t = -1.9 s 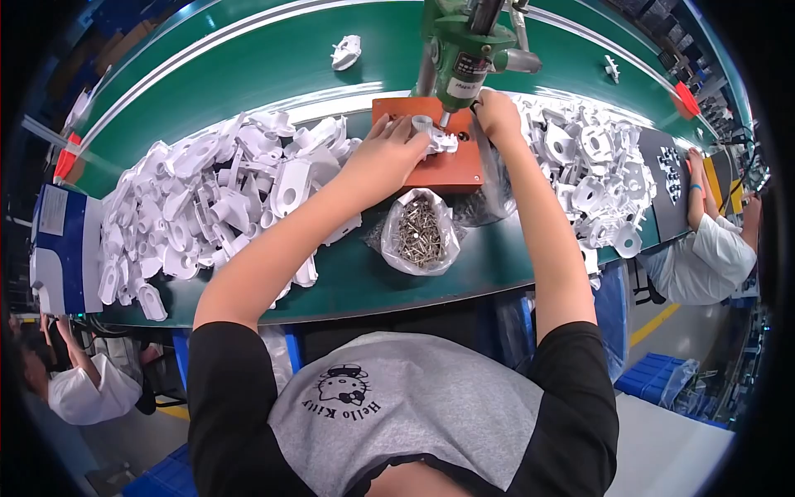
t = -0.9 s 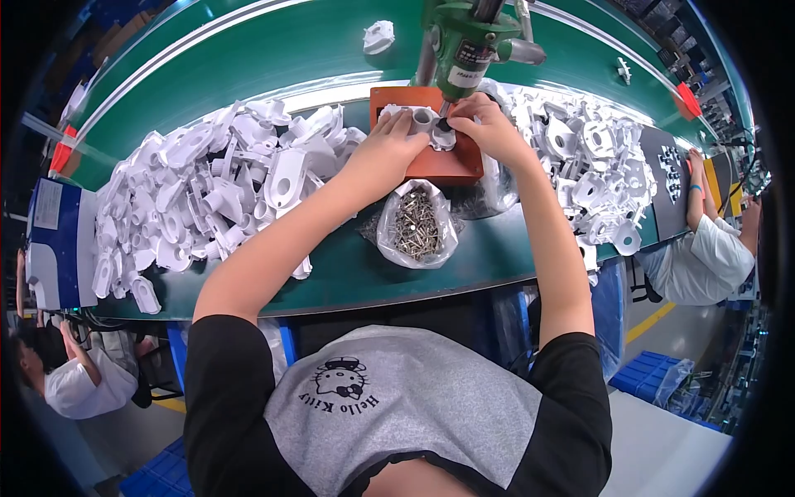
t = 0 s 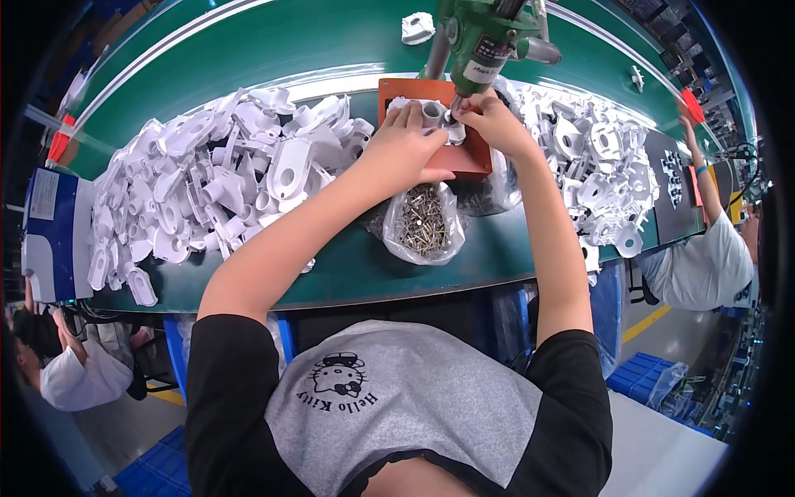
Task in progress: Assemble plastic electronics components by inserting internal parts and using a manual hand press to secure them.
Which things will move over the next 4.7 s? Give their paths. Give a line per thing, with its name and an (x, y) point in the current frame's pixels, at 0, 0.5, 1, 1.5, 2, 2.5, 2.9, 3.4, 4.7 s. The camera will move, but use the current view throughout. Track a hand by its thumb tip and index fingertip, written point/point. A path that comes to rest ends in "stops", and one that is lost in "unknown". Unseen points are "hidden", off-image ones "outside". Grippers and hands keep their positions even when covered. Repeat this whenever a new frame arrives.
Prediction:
small metal pin: hidden hidden hidden hidden hidden hidden hidden (449, 165) (457, 114)
right hand: (456, 114)/(455, 111) (457, 114)/(465, 106) (423, 224)/(422, 215) (426, 225)/(426, 218) (433, 228)/(437, 223) (435, 227)/(437, 222) (435, 226)/(437, 222) (459, 167)/(457, 158) (461, 108)/(452, 104)

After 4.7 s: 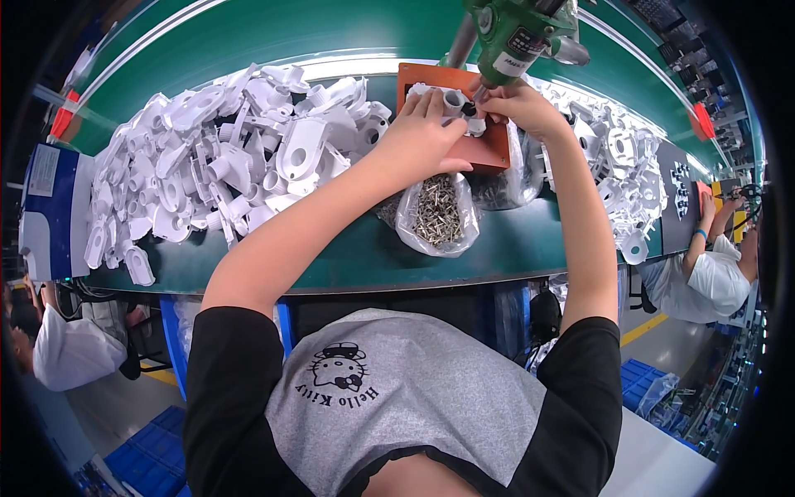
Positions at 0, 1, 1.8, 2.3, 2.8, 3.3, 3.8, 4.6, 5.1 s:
white plastic housing assembly: hidden (453, 105) (440, 98) (456, 103) (461, 102) (469, 112) (490, 118) (396, 39) outside
metal press lever with red grip: hidden hidden hidden hidden (604, 154) (677, 96) (574, 15) stops
white plastic plate with pegs: (593, 257) (593, 257) (593, 257) (593, 257) (593, 257) (593, 257) (593, 257) (595, 244) (606, 244)
right hand: (482, 99)/(472, 94) (479, 105)/(468, 90) (540, 22)/(527, 13) unknown

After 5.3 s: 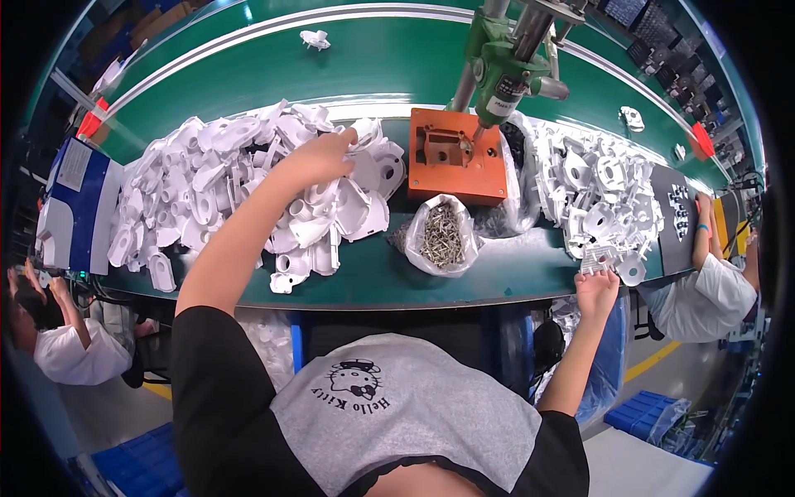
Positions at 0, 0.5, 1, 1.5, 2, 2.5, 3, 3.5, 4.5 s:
white plastic housing with tube: (347, 149) (372, 109) (433, 224) (440, 184) (466, 146) (462, 145) stops
white plastic plate with pegs: (599, 261) (516, 255) (451, 206) (449, 201) (480, 157) (476, 159) stops
left hand: (347, 165)/(350, 141) (332, 100)/(337, 100) (429, 215)/(435, 216) (428, 212)/(420, 196) (452, 163)/(457, 155) (452, 165)/(459, 157) (467, 182)/(460, 161) (464, 186)/(459, 159) (456, 168)/(458, 153)
right hand: (612, 268)/(603, 256) (525, 258)/(527, 229) (462, 212)/(467, 181) (454, 208)/(466, 188) (508, 129)/(507, 122) (511, 127)/(512, 126) (491, 132)/(493, 131) (475, 144)/(478, 143) (440, 224)/(442, 217)

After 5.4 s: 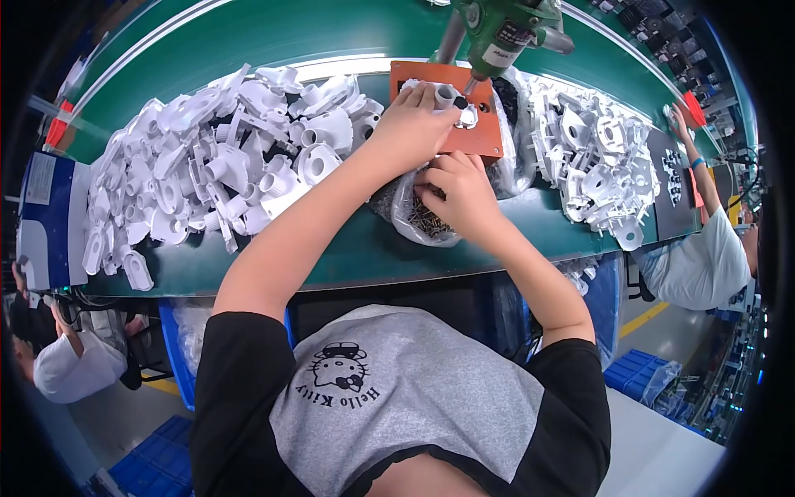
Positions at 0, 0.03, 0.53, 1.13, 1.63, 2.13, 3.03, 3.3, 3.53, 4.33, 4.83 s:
metal press lever with red grip: (558, 15) (558, 15) (558, 15) hidden hidden hidden hidden (629, 26) (572, 114) (554, 12) (556, 11)
white plastic housing with tube: (445, 101) (444, 100) (441, 99) (440, 95) (437, 89) (435, 90) (406, 77) (457, 80) (433, 77) (466, 88) (428, 62)
white plastic plate with pegs: (467, 117) (466, 117) (466, 117) (464, 115) (464, 114) (464, 114) (444, 106) (481, 113) (453, 107) (468, 113) (418, 85)
left hand: (443, 124)/(446, 110) (444, 125)/(446, 110) (444, 124)/(444, 110) (444, 125)/(446, 110) (444, 127)/(447, 111) (443, 126)/(448, 112) (430, 127)/(431, 116) (445, 129)/(448, 117) (427, 127)/(429, 116) (444, 118)/(432, 76) (424, 86)/(408, 54)
right hand: (422, 191)/(423, 182) (424, 190)/(424, 181) (477, 100)/(479, 99) (469, 93)/(469, 91) (466, 101)/(473, 98) (464, 101)/(470, 96) outside (662, 68)/(659, 72) (544, 258)/(580, 253) outside (570, 132)/(570, 123)

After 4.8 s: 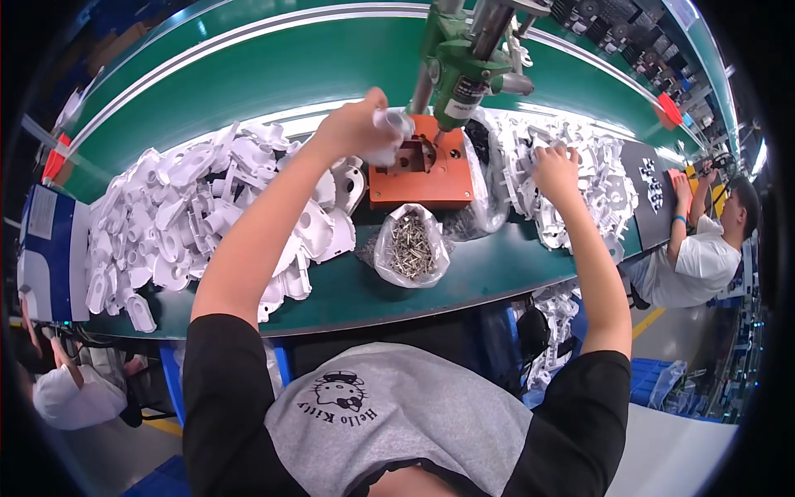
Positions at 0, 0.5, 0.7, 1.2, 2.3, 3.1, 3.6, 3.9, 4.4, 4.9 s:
white plastic housing with tube: (390, 130) (407, 79) stops
white plastic plate with pegs: (388, 143) (324, 88) stops
white plastic housing with tube: hidden (315, 185) (315, 185) (310, 185) (405, 226) (418, 149) stops
white plastic plate with pegs: hidden (564, 142) (566, 132) (535, 186) (421, 219) (432, 163) stops
small black round cap: hidden hidden hidden hidden hidden hidden (469, 121) (437, 147) (433, 148) (432, 150)
left hand: (397, 137)/(381, 107) (338, 140)/(308, 122) (341, 240)/(315, 189) (316, 181)/(307, 169) (419, 244)/(404, 224) (408, 167)/(410, 156) stops
right hand: (541, 162)/(540, 152) (561, 143)/(563, 136) (583, 141)/(580, 130) (561, 172)/(531, 175) (429, 213)/(437, 176) (474, 123)/(472, 124) (470, 121)/(473, 112) (441, 152)/(445, 143) (438, 151)/(438, 146) (442, 173)/(440, 161)

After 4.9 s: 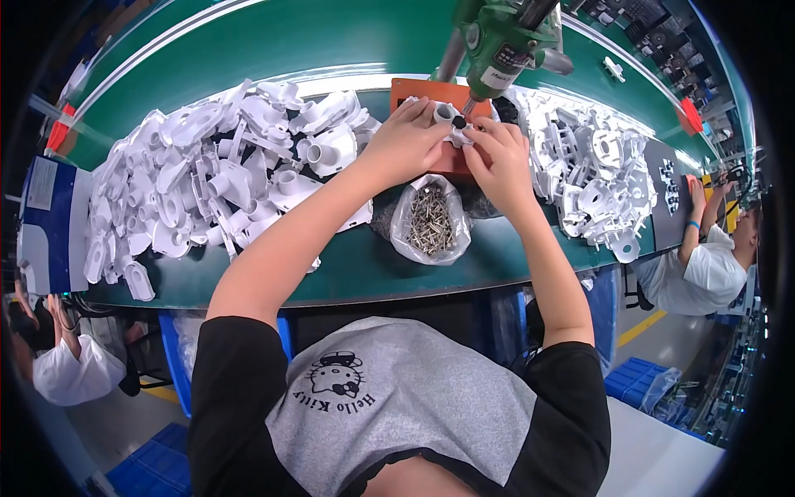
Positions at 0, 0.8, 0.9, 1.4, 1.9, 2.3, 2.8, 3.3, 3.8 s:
small metal pin: hidden hidden hidden hidden hidden hidden (437, 204) (469, 117) (464, 118)
right hand: (469, 147)/(467, 134) (428, 209)/(432, 200) (428, 209)/(433, 201) (430, 206)/(434, 203) (454, 172)/(456, 169) (420, 212)/(420, 203) (429, 204)/(427, 197) (476, 113)/(475, 113) (466, 118)/(469, 119)

